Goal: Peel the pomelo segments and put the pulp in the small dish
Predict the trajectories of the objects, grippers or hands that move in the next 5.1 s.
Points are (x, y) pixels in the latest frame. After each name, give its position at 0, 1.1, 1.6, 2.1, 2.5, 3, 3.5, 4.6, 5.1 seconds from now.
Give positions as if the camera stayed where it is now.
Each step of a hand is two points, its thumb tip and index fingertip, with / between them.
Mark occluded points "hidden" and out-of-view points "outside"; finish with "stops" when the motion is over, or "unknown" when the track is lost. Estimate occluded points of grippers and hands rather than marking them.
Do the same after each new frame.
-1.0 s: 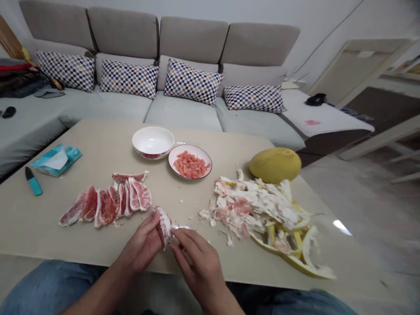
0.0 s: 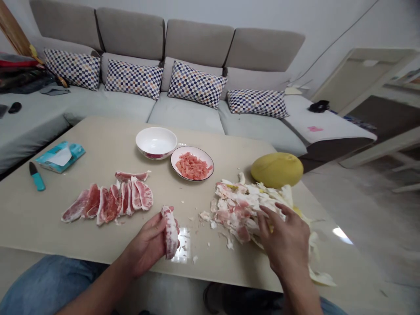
pink pomelo segment: (170, 233) (169, 232) (172, 237) (173, 238) (175, 242) (167, 235) (170, 237) (172, 242) (181, 235)
left hand: (169, 218)/(174, 211) (169, 219)/(174, 205) (171, 227)/(179, 206) (174, 244)/(180, 208) (182, 257)/(185, 214) (163, 230)/(174, 204) (169, 220)/(182, 216) (175, 221)/(188, 232) (186, 242)/(182, 226)
right hand: (260, 212)/(260, 207) (213, 221)/(207, 218) (250, 227)/(242, 228) (181, 237)/(176, 240) (178, 243)/(179, 245) (257, 216)/(251, 211) (245, 216)/(242, 210) (227, 211)/(224, 210) (264, 214)/(261, 214)

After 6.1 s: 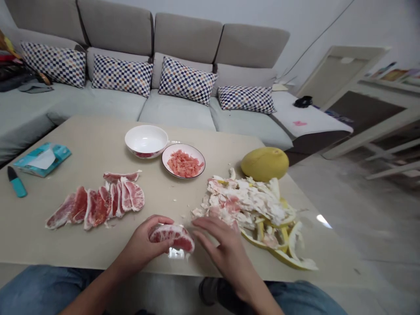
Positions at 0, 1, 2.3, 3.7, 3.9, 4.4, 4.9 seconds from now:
pink pomelo segment: (173, 237) (166, 234) (160, 236) (164, 241) (163, 238) (163, 236) (164, 243)
left hand: (174, 240)/(172, 224) (166, 226)/(164, 211) (166, 224)/(170, 214) (171, 231)/(174, 218) (170, 228)/(171, 217) stops
right hand: (201, 229)/(195, 222) (182, 235)/(176, 233) (180, 229)/(173, 220) (248, 203)/(243, 198) (209, 219)/(202, 215) (174, 231)/(172, 236) (177, 231)/(178, 237)

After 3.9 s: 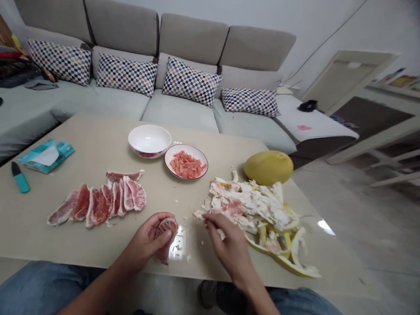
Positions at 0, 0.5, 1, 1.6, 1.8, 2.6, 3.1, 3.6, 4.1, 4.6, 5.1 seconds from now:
pink pomelo segment: (165, 239) (165, 237) (166, 244) (157, 230) (157, 232) (159, 234) (159, 235) (158, 235) (157, 234) (153, 236) (157, 235)
left hand: (172, 229)/(173, 218) (172, 231)/(169, 221) (172, 231)/(172, 219) (156, 213)/(161, 205) (158, 213)/(163, 204) (164, 220)/(167, 210) (166, 223)/(168, 212) (165, 220)/(166, 210) (166, 223)/(166, 212) (158, 215)/(166, 209) (159, 215)/(163, 208)
right hand: (212, 222)/(204, 217) (176, 232)/(174, 237) (180, 232)/(180, 238) (245, 211)/(246, 219) (242, 212)/(241, 211) (172, 224)/(167, 225) (172, 225)/(171, 231) (170, 223)/(168, 228) (171, 226)/(172, 234) (176, 218)/(174, 223) (166, 225)/(161, 224)

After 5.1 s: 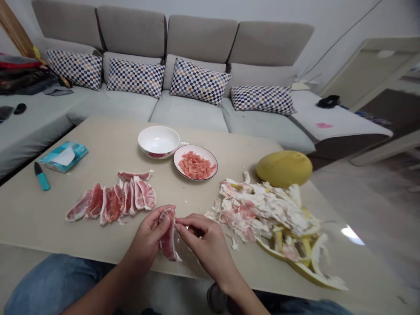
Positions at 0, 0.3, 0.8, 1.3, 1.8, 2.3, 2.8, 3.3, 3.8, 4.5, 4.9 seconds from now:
pink pomelo segment: (168, 234) (168, 233) (169, 236) (168, 234) (165, 227) (165, 245) (167, 245) (166, 239) (169, 234) (172, 239) (174, 239)
strip of pomelo membrane: hidden hidden hidden hidden hidden hidden hidden (188, 217) (195, 219) (208, 208) (242, 203)
left hand: (170, 215)/(173, 208) (173, 219)/(173, 208) (170, 216)/(174, 208) (174, 220)/(175, 208) (173, 224)/(172, 210) (175, 221)/(183, 223) (179, 228)/(182, 214) (178, 228)/(183, 213) (172, 220)/(182, 212) (174, 227)/(185, 222) (181, 234)/(187, 221)
right hand: (177, 225)/(172, 224) (179, 227)/(174, 230) (176, 223)/(174, 230) (178, 226)/(175, 232) (177, 228)/(180, 236) (182, 230)/(185, 234) (182, 227)/(179, 229) (196, 216)/(194, 223) (206, 215)/(203, 219) (208, 208)/(210, 201) (251, 205)/(246, 198)

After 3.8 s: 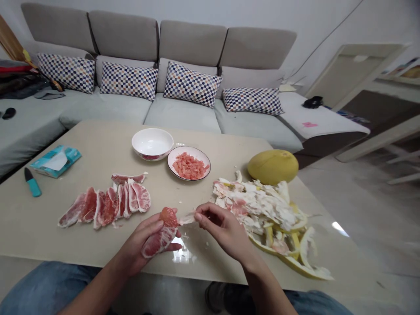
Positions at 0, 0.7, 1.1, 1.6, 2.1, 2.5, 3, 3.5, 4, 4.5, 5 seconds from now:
pink pomelo segment: (162, 234) (165, 240) (167, 239) (169, 236) (172, 241) (172, 245) (177, 251) (170, 239) (171, 245) (170, 241) (171, 238)
strip of pomelo membrane: (188, 219) (200, 207) (233, 201) hidden hidden hidden hidden hidden hidden hidden hidden
left hand: (165, 220)/(175, 212) (168, 227)/(178, 222) (174, 234)/(181, 221) (180, 241)/(179, 230) (180, 248)/(185, 238) (181, 253)/(184, 245) (182, 263)/(187, 254) (179, 249)/(184, 240) (180, 255)/(185, 242) (180, 252)/(187, 238) (179, 249)/(183, 235)
right hand: (198, 215)/(196, 218) (200, 207)/(202, 200) (241, 202)/(237, 196) (235, 206)/(229, 201) (188, 240)/(183, 232) (183, 234)/(183, 242) (189, 240)/(186, 248) (184, 244)/(180, 232) (183, 244)/(180, 238) (181, 243)/(180, 232) (186, 228)/(182, 226)

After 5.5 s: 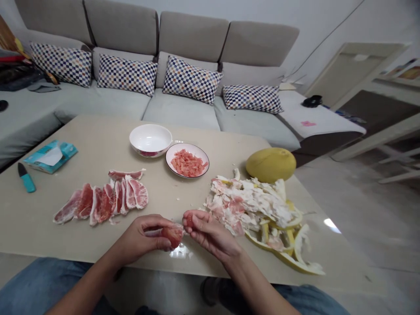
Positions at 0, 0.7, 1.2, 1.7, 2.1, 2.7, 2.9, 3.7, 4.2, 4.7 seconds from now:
pink pomelo segment: (166, 235) (158, 221) (156, 221) (156, 221) (156, 221) (161, 216) (159, 220) (173, 230) (163, 222) (153, 216)
small chunk of pomelo pulp: (188, 220) (188, 215) (190, 200) (194, 180) (194, 160) hidden hidden hidden hidden hidden
left hand: (173, 244)/(178, 229) (171, 221)/(172, 210) (187, 197)/(185, 197) (196, 178)/(194, 179) (190, 161)/(192, 162) (168, 220)/(165, 213) (158, 228)/(163, 208) (170, 239)/(177, 217) (160, 206)/(166, 212) (160, 210)/(157, 196)
right hand: (192, 218)/(185, 216) (187, 216)/(184, 208) (194, 198)/(191, 196) (197, 181)/(195, 180) (201, 165)/(198, 164) (186, 205)/(180, 205) (177, 218)/(170, 213) (181, 217)/(179, 227) (176, 226)/(169, 229) (167, 227)/(163, 231)

